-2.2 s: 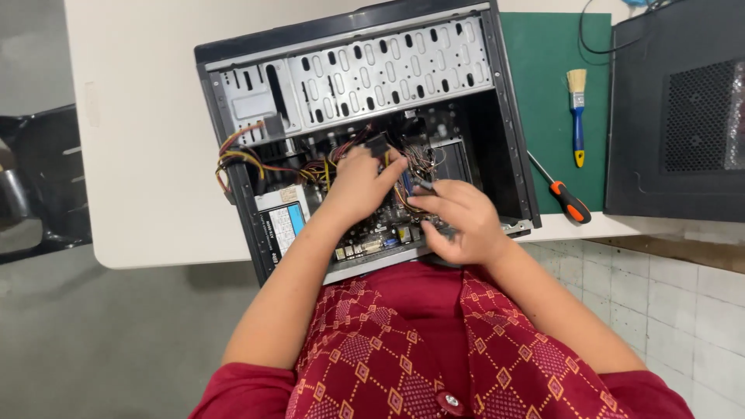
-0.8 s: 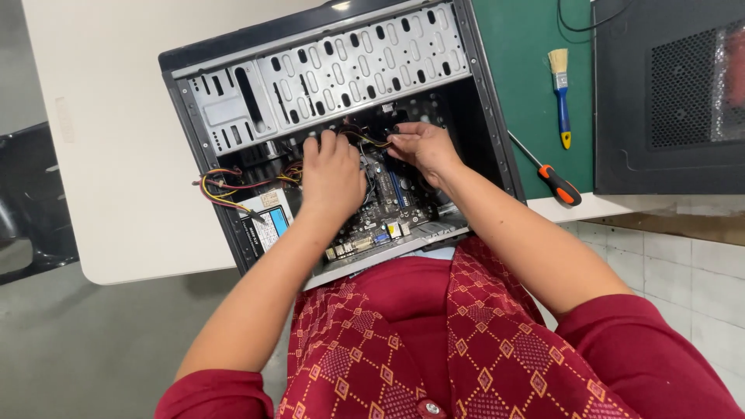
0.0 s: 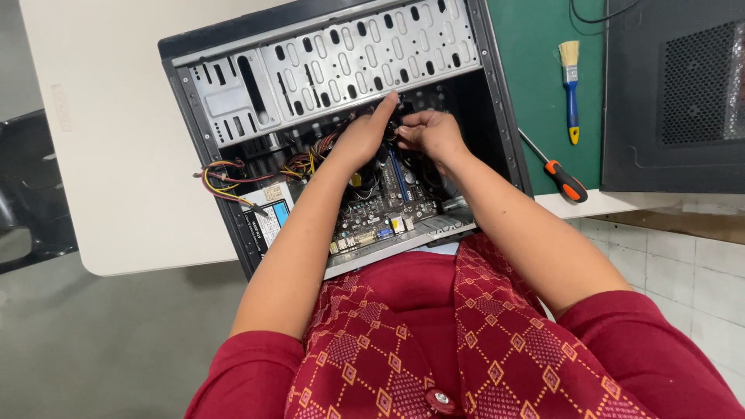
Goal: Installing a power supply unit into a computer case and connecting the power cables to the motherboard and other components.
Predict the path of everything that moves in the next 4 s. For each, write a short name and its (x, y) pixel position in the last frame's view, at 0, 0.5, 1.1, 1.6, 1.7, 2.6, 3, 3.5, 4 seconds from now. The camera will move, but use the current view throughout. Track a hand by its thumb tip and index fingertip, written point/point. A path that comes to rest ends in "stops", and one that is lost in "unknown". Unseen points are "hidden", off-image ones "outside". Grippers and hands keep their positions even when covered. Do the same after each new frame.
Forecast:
left hand: (403, 91)/(383, 124) (411, 96)/(378, 124) (414, 99)/(385, 119) (409, 97)/(393, 109) (410, 97)/(391, 106) (408, 97)/(393, 104) (409, 103)/(388, 119) stops

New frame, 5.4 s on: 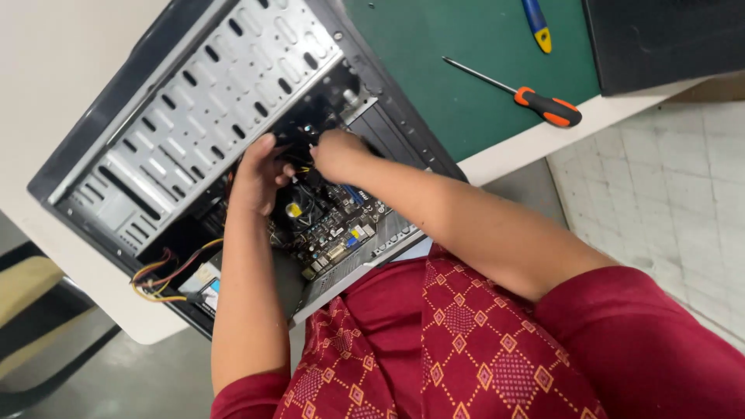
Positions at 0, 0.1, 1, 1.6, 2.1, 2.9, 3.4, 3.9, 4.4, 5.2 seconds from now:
multicoloured power supply cable bundle: (299, 163) (298, 164) (295, 166) (297, 163) (296, 163) (296, 165) (284, 159) (272, 168) (256, 191) (258, 166)
left hand: (273, 136)/(287, 134) (268, 140)/(287, 135) (265, 140)/(287, 133) (268, 137)/(288, 126) (270, 133)/(288, 130) (269, 132)/(289, 132) (303, 200)/(283, 167) (249, 193)/(247, 183) (258, 230)/(247, 206) (255, 157)/(249, 155)
right hand: (310, 150)/(325, 156) (300, 155)/(316, 156) (298, 143)/(306, 143) (298, 141)/(311, 119) (299, 152)/(310, 136) (301, 151)/(312, 134) (302, 161)/(311, 118) (311, 171)/(324, 164) (281, 180)/(275, 169) (280, 205)/(260, 156)

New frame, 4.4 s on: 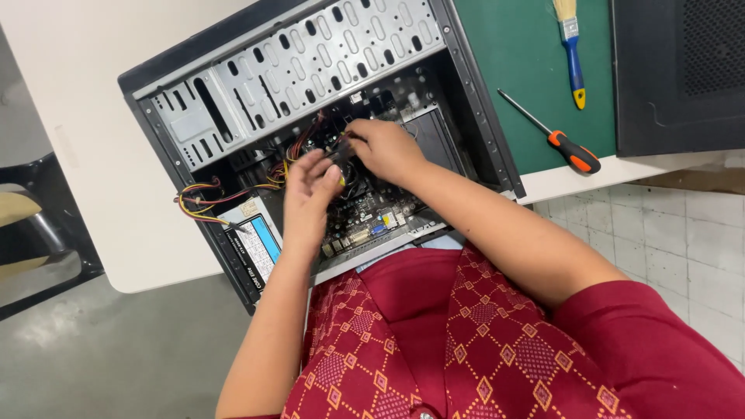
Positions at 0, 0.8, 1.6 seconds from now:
multicoloured power supply cable bundle: (332, 142) (332, 126) (329, 129)
left hand: (334, 169)/(318, 154) (327, 121)/(318, 121) (332, 147)/(315, 121)
right hand: (353, 142)/(346, 133) (348, 161)/(345, 113) (355, 146)/(338, 124)

